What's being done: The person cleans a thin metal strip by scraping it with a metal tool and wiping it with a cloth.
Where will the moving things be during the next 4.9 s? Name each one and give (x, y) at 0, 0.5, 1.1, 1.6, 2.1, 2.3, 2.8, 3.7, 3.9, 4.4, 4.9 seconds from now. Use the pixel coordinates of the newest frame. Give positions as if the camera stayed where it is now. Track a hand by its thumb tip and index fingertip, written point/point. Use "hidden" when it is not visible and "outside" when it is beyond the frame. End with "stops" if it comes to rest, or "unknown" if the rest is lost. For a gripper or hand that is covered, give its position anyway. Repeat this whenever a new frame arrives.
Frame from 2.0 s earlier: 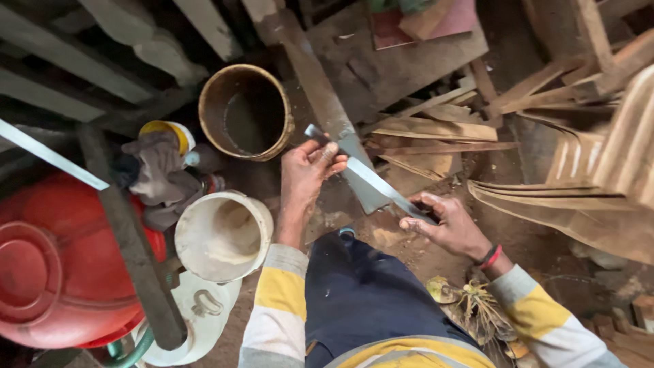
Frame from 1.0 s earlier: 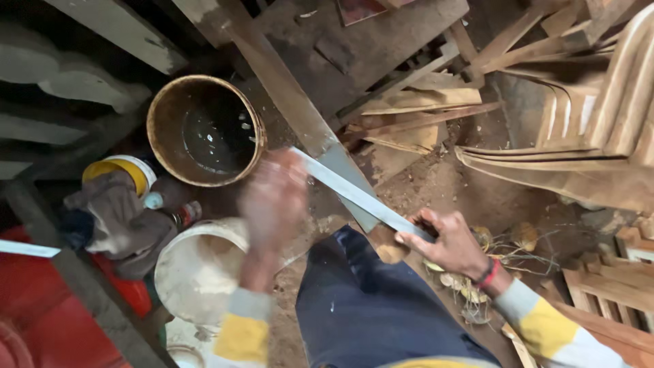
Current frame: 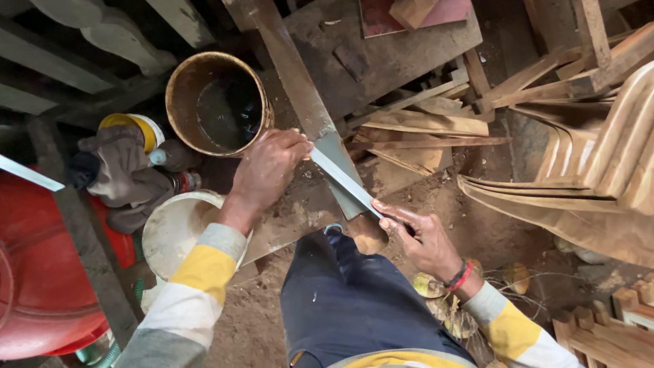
long thin steel blade strip: (354, 188) (355, 183) (325, 132) (309, 132) (330, 152) (312, 148) (306, 125) (385, 243) (325, 150) (372, 209) (394, 242)
left hand: (300, 157)/(309, 149) (301, 151)/(311, 142) (279, 105)/(282, 105) (262, 107)/(271, 100) (277, 132)/(282, 127) (266, 121)/(273, 120) (264, 98)/(268, 98) (330, 216)/(333, 201) (274, 129)/(282, 124) (311, 178)/(314, 167) (325, 199)/(329, 188)
right hand: (388, 222)/(380, 204) (388, 219)/(380, 202) (365, 174)/(358, 161) (349, 164)/(344, 149) (383, 195)/(380, 190) (356, 182)/(349, 167) (350, 159)/(343, 144) (422, 250)/(413, 244) (375, 187)/(366, 179) (416, 224)/(407, 217) (436, 265)/(427, 253)

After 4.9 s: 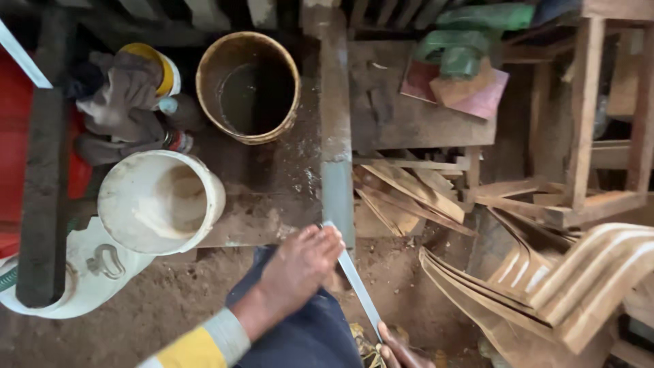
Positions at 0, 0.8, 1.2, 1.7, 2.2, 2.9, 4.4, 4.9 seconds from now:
long thin steel blade strip: (361, 291) (354, 205) (349, 148) (364, 202) (361, 215) (358, 207) (345, 143) (362, 189)
left hand: (322, 224)/(330, 215) (320, 162)/(326, 161) (336, 137)/(324, 127) (369, 211)/(387, 216) (347, 179)/(363, 174) (344, 160)/(351, 154) (334, 88)/(341, 91) (344, 127)/(351, 129)
right hand: (385, 330)/(381, 315) (383, 264)/(377, 244) (364, 212)/(369, 187) (428, 252)/(436, 237) (375, 266)/(377, 266) (377, 265)/(374, 228) (359, 191)/(358, 162) (372, 235)/(374, 201)

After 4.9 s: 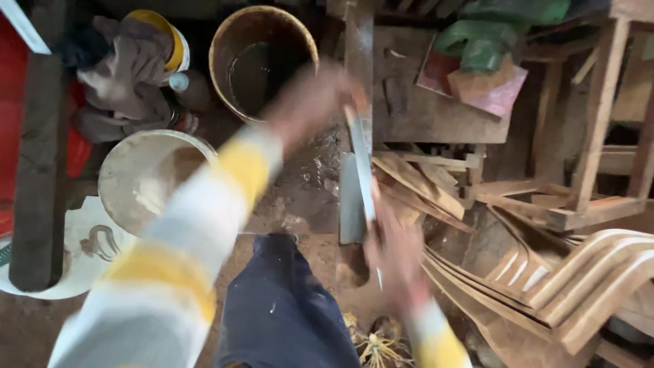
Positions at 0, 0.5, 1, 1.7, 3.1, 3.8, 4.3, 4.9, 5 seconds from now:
long thin steel blade strip: (365, 184) (374, 245) (363, 278) (359, 255) (364, 239) (350, 177) (347, 177) (364, 201) (364, 246)
left hand: (350, 117)/(358, 120) (354, 178)/(362, 180) (351, 216)/(359, 221) (346, 215)/(327, 165) (370, 228)/(342, 143) (355, 174)/(323, 85) (347, 173)/(311, 91) (366, 206)/(342, 123) (366, 232)/(343, 147)
right hand: (372, 232)/(377, 198) (388, 290)/(387, 256) (379, 324)/(376, 286) (373, 281)/(357, 265) (381, 290)/(375, 265) (374, 237)/(365, 220) (373, 234)/(362, 215) (382, 268)/(377, 247) (380, 291)/(375, 271)

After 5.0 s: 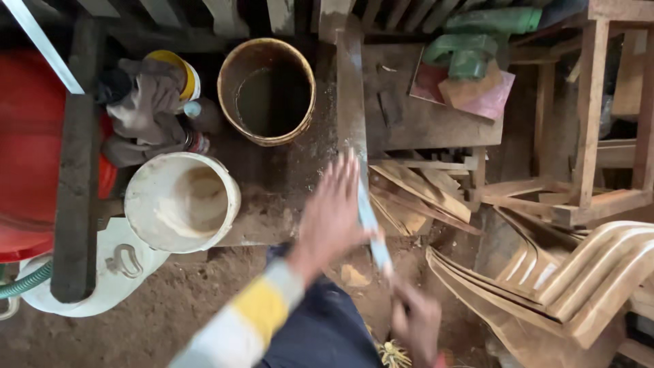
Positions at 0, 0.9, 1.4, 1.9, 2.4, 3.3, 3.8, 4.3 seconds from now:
long thin steel blade strip: (378, 243) (347, 148) (350, 194) (354, 222) (364, 222) (381, 282) (372, 240) (357, 180)
left hand: (379, 229)/(354, 150) (346, 141)/(322, 78) (298, 210)/(298, 211) (336, 244)/(329, 236) (364, 200)/(367, 140) (385, 270)/(355, 198) (376, 229)/(345, 155) (353, 176)/(329, 105)
right hand: (397, 289)/(391, 269) (371, 190)/(362, 169) (358, 216)/(357, 196) (347, 237)/(360, 202) (358, 259)/(371, 220) (396, 322)/(392, 294) (391, 283)/(386, 260) (381, 234)/(374, 207)

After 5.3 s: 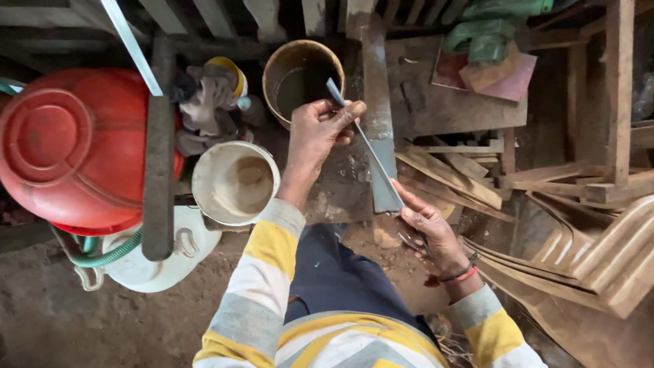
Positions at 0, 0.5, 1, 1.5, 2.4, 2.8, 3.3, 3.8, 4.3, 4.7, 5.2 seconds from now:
long thin steel blade strip: (372, 153) (346, 139) (261, 32) hidden hidden hidden hidden (370, 40) (620, 48) (559, 128) (549, 132)
left hand: (358, 105)/(354, 109) (310, 82)/(311, 87) (250, 1)/(242, 10) (268, 35)/(263, 33) (295, 52)/(286, 38) (281, 42)/(279, 31) (279, 45)/(276, 39) (368, 36)/(372, 22) (633, 31)/outside (629, 76)/(617, 72) (597, 78)/(581, 68)
right hand: (404, 212)/(389, 185) (386, 172)/(358, 158) (321, 75)/(314, 79) (323, 101)/(319, 106) (295, 14)/(291, 27) (325, 68)/(321, 75) (326, 67)/(318, 69) outside (550, 124)/(552, 94) (522, 171)/(525, 153) (522, 184)/(528, 160)

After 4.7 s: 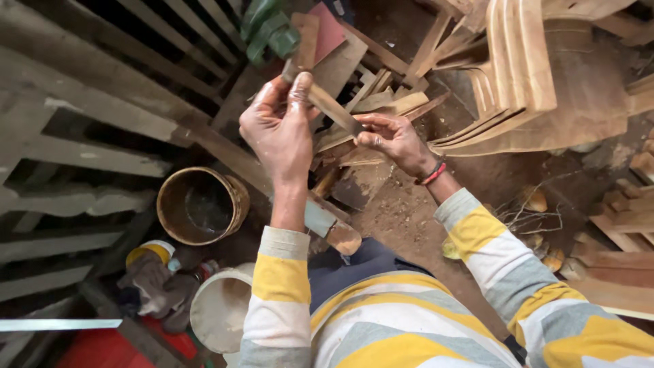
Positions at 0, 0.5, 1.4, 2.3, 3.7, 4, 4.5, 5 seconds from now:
long thin steel blade strip: (335, 110) (336, 115) (351, 130) (349, 136) (336, 129) (337, 131) (329, 163) (329, 213)
left hand: (304, 74)/(301, 69) (300, 79)/(293, 72) (289, 86)/(287, 85) (281, 86)/(282, 91) (271, 109)/(275, 109) (271, 110)/(274, 112) (276, 149)/(268, 150) (308, 217)/(291, 200)
right hand: (362, 140)/(355, 121) (371, 151)/(360, 125) (374, 138)/(362, 146) (372, 146)/(357, 137) (365, 147)/(357, 126) (365, 146)/(358, 125) (365, 178)/(349, 163) (359, 226)/(342, 212)

